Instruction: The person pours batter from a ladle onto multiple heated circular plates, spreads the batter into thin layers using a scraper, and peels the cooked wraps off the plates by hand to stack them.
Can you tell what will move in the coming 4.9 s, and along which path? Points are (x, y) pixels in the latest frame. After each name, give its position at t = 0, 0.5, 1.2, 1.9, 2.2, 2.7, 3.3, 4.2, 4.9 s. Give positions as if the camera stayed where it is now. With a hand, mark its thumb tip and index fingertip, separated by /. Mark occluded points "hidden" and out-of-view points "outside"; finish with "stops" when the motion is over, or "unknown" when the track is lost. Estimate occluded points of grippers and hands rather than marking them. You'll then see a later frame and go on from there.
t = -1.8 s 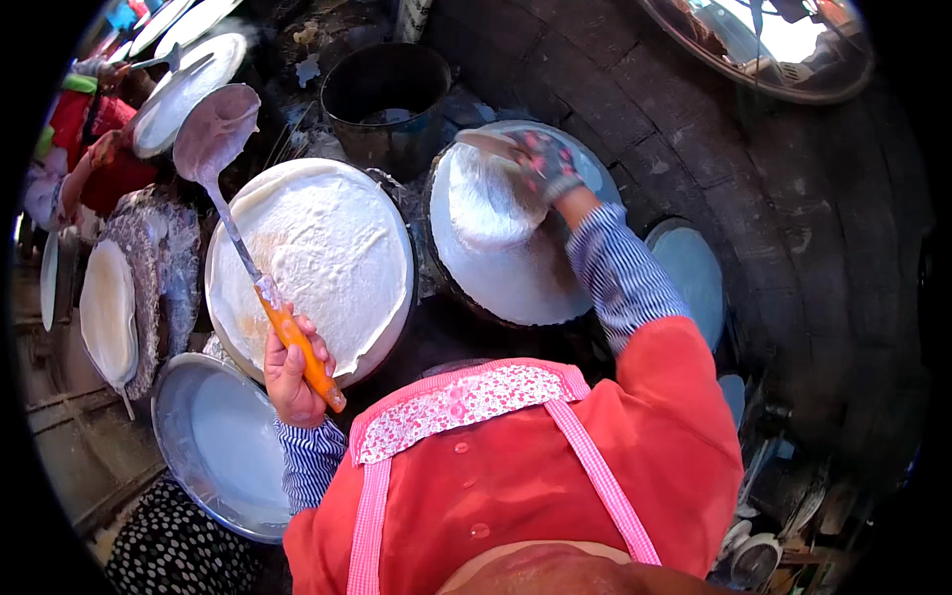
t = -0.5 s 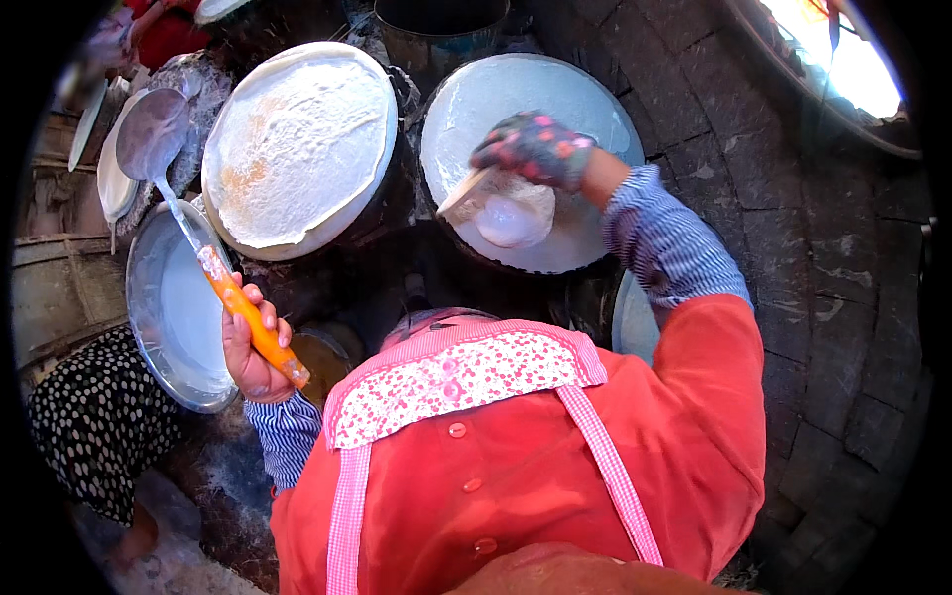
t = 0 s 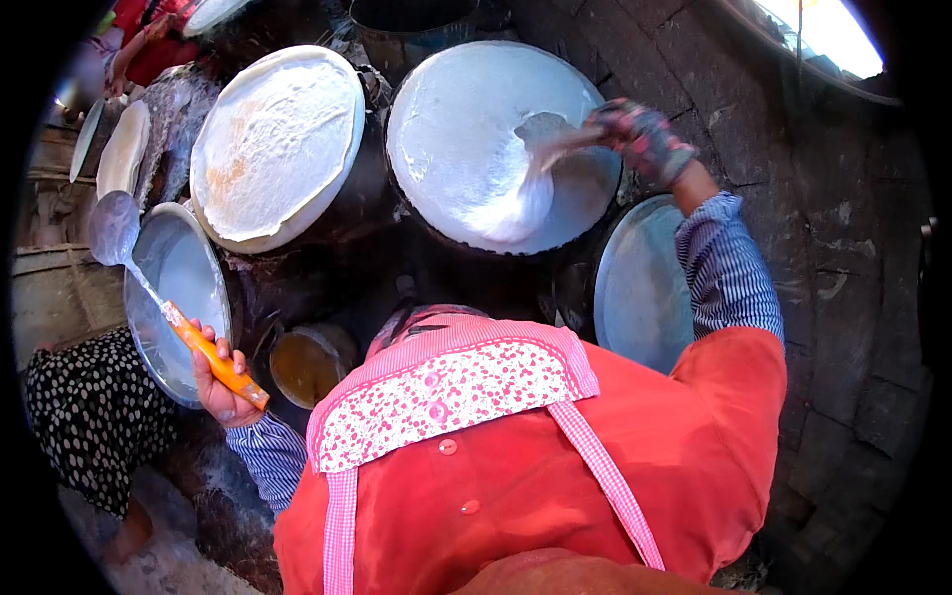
metal ladle with orange handle: (161, 305) (175, 344) (196, 353) (192, 355) (167, 309) (185, 180) (328, 133) (417, 134) (162, 333)
half-moon batter scraper: (565, 146) (521, 191) (537, 193) (531, 37) (596, 115) (552, 113) (531, 126) outside (534, 142)
left hand: (196, 353)/(194, 319) (195, 371)/(197, 349) (222, 382)/(222, 362) (223, 386)/(221, 363) (201, 353)/(196, 326) (200, 254)/(207, 220) (306, 206)/(321, 178) (386, 172)/(417, 173) (189, 390)/(194, 357)
right hand: (603, 142)/(588, 135) (540, 193)/(556, 185) (575, 187)/(577, 168) (562, 41)/(563, 23) (596, 124)/(607, 118) (573, 135)/(584, 130) (565, 140)/(579, 136) (537, 26)/(531, 3) (552, 146)/(558, 128)

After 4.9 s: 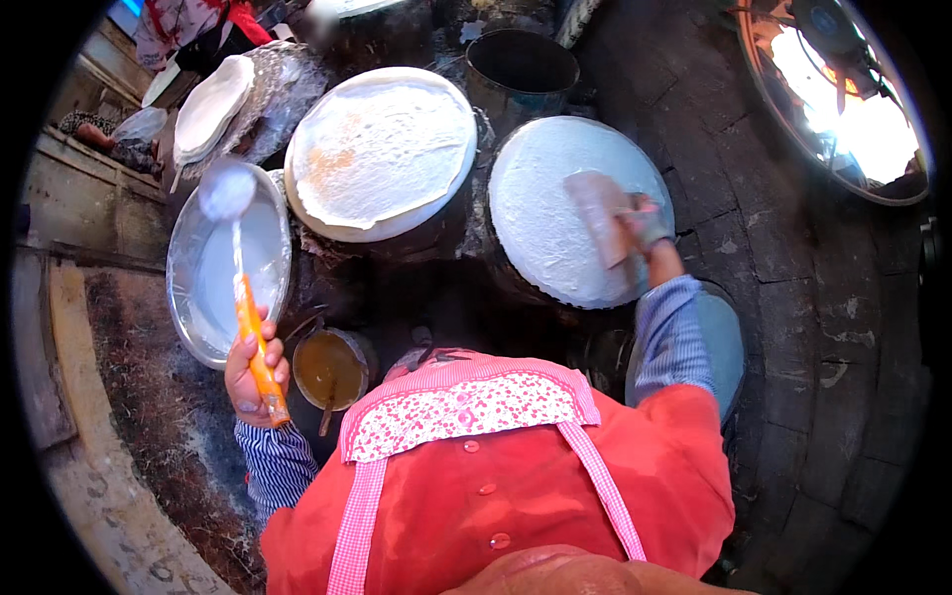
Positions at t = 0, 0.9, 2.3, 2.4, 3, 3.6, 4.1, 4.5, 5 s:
metal ladle with orange handle: (240, 275) (255, 313) hidden hidden (258, 293) (245, 298) (236, 331) (251, 346) (237, 345)
half-moon batter scraper: (601, 213) (453, 118) outside outside outside (419, 230) (372, 175) (348, 168) (346, 189)
thin round white wrap with golden patch: (379, 155) (385, 162) outside outside hidden hidden hidden hidden hidden
left hand: (249, 337)/(261, 310) (256, 342)/(266, 333) (343, 226)/(344, 230) (351, 221)/(352, 226) (257, 290)/(259, 300) (235, 337)/(234, 334) (246, 354)/(246, 358) (253, 367)/(255, 373) (233, 374)/(234, 375)
right hand: (615, 219)/(622, 205) (435, 88)/(439, 77) outside outside (635, 576)/(624, 577) (433, 238)/(437, 217) (378, 175)/(385, 158) (357, 165)/(356, 156) (353, 183)/(354, 175)

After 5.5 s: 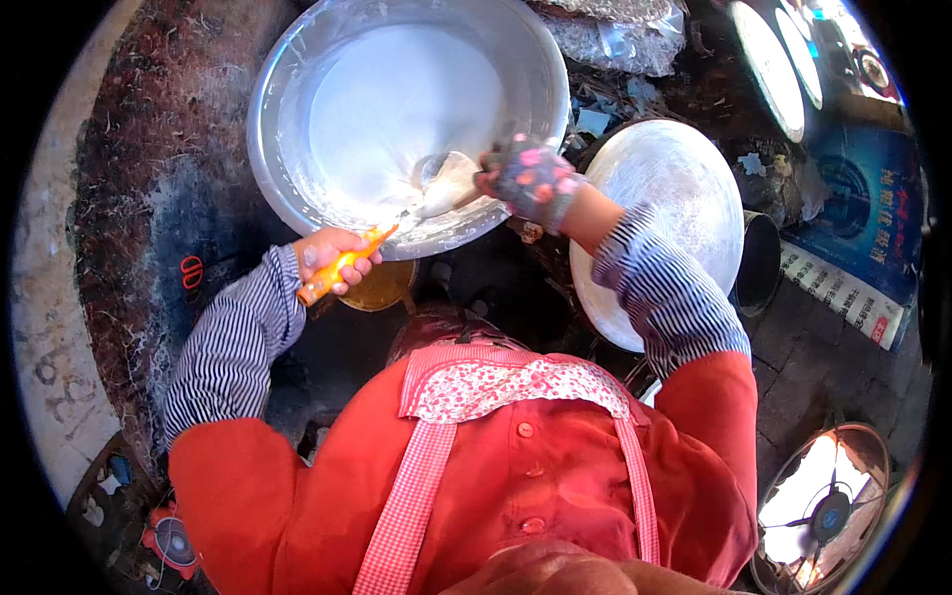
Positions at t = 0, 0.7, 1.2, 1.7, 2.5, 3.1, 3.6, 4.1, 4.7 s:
metal ladle with orange handle: (390, 231) (164, 400) (354, 248) (321, 238) (403, 100) (385, 224) (720, 253) (692, 196) (673, 171)
half-moon batter scraper: (469, 190) hidden (576, 166) (647, 289) (695, 372) (687, 397) (675, 396) (682, 354) (740, 264)
left hand: (368, 243)/(375, 261) (199, 469)/(249, 426) (331, 277)/(356, 281) (308, 275)/(328, 276) (360, 131)/(393, 142) (320, 267)/(368, 275) (691, 262)/(680, 265) (635, 180)/(672, 170) (610, 157)/(651, 147)

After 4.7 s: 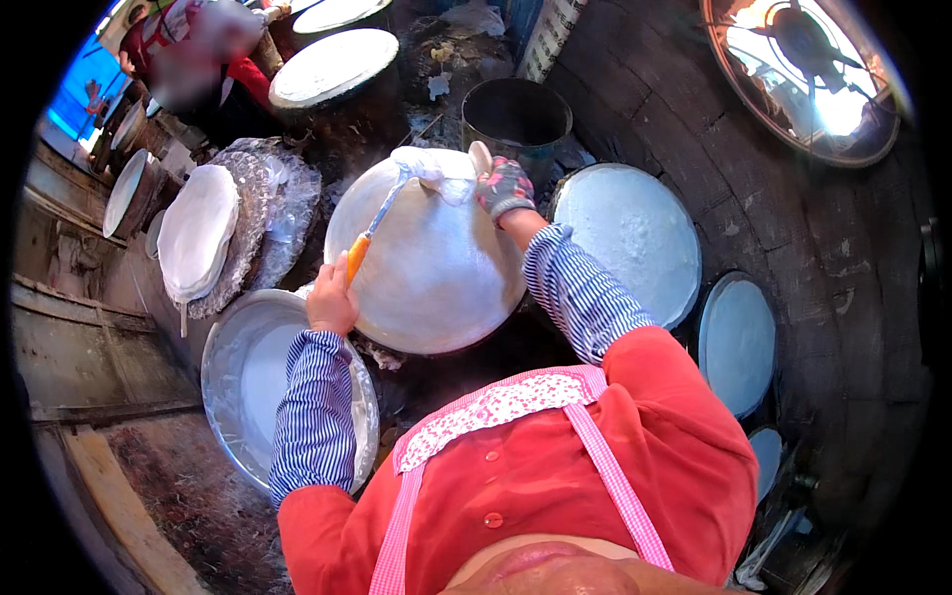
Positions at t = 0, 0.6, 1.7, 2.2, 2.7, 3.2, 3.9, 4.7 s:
metal ladle with orange handle: (370, 232) (377, 242) (283, 414) (315, 449) (321, 448) (336, 464) (343, 472) (336, 459)
half-moon batter scraper: (482, 161) (441, 157) (371, 207) (359, 210) (350, 205) (351, 272) (424, 326) (412, 326)
left hand: (347, 289)/(344, 253) (371, 305)/(356, 271) (332, 431)/(313, 420) (350, 463)/(341, 453) (353, 463)/(345, 451) (370, 471)/(360, 461) (377, 476)/(367, 468) (364, 468)/(357, 458)
right hand: (484, 177)/(494, 168) (444, 169)/(451, 161) (394, 214)/(391, 209) (382, 209)/(380, 204) (374, 201)/(368, 198) (376, 249)/(358, 253) (422, 292)/(413, 302) (433, 319)/(440, 304)

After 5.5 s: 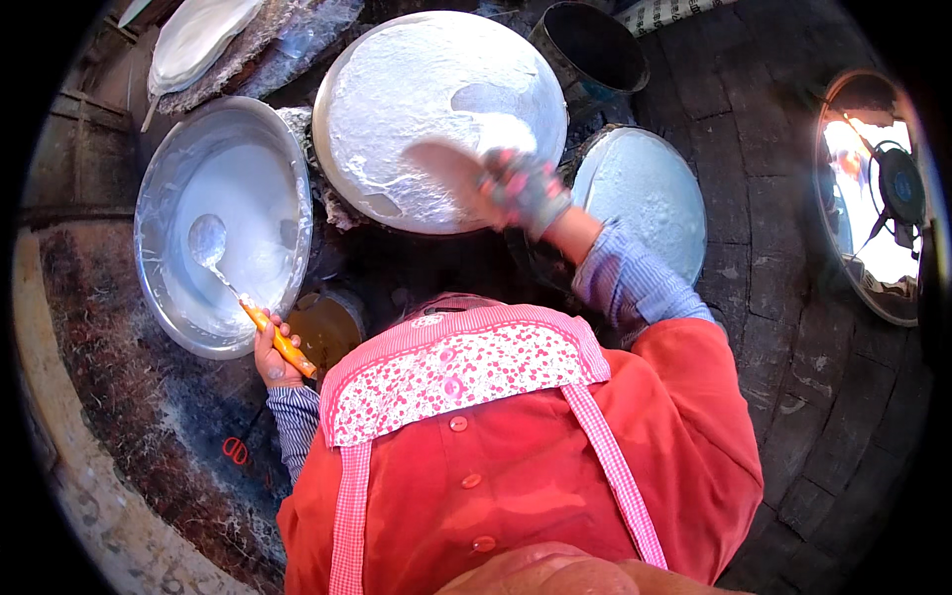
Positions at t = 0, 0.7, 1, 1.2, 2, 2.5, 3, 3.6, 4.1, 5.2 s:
metal ladle with orange handle: (245, 300) (244, 305) (241, 305) (237, 299) (220, 281) (210, 289) (370, 184) (249, 275) (268, 283) (268, 279)
half-moon batter scraper: (454, 176) (487, 44) (474, 14) (521, 54) (515, 127) (460, 84) (478, 143) (179, 200) (481, 92) (622, 252)
thin round white wrap: (643, 208) (643, 208) (643, 208) (643, 208) (643, 208) (643, 208) (643, 208) (643, 208) (643, 208) (677, 242)
left hand: (269, 324)/(266, 309) (271, 328)/(267, 313) (267, 329)/(263, 314) (261, 324)/(259, 309) (244, 307)/(245, 290) (237, 329)/(236, 301) (365, 240)/(368, 212) (243, 320)/(265, 292) (259, 301)/(277, 286) (257, 289)/(274, 284)
right hand: (493, 172)/(503, 166) (514, 37)/(508, 24) (510, 22)/(506, 9) (539, 64)/(543, 61) (511, 136)/(533, 136) (502, 89)/(501, 84) (493, 134)/(505, 142) (224, 199)/(220, 178) (477, 111)/(483, 91) (608, 205)/(588, 186)

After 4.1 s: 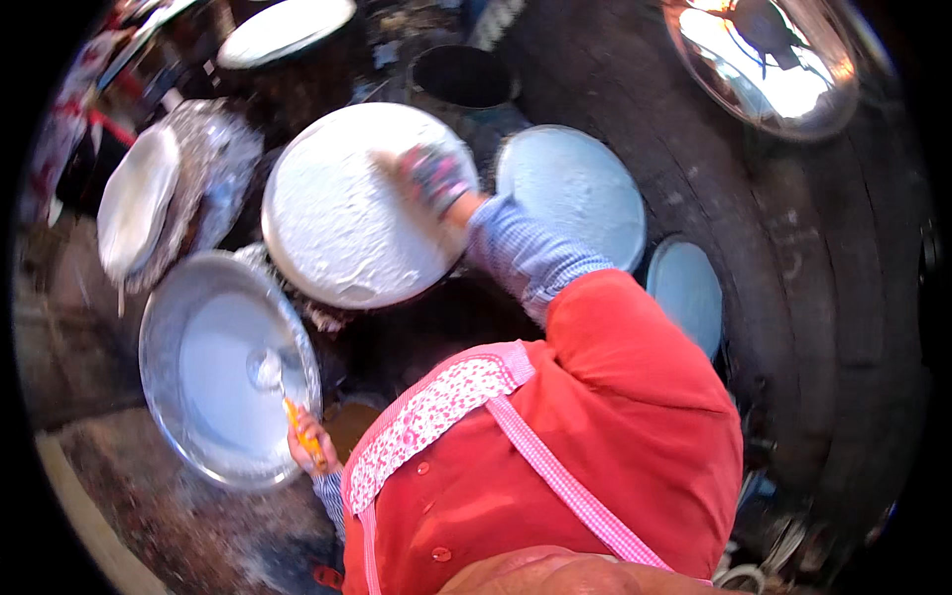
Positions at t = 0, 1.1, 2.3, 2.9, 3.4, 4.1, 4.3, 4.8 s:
metal ladle with orange handle: (289, 405) (288, 402) (264, 374) hidden hidden (253, 379) (278, 396) (239, 401)
half-moon batter scraper: (394, 168) (569, 238) (733, 517) outside (711, 594) (678, 588) (696, 488) (558, 381)
thin round white wrap: (574, 201) (604, 204) (769, 465) (687, 560) (723, 562) (667, 568) hidden hidden
left hand: (288, 424)/(298, 404) (281, 413)/(294, 404) (304, 311)/(312, 310) (364, 264)/(369, 266) (358, 273)/(362, 276) (250, 360)/(259, 362) (271, 387)/(286, 389) (254, 429)/(249, 425)
right hand: (398, 185)/(395, 167) (536, 207)/(513, 201) (761, 513)/(770, 501) outside/(677, 594) (736, 593)/(740, 594) (682, 571)/(675, 571) (697, 484)/(681, 485) (577, 395)/(570, 366)

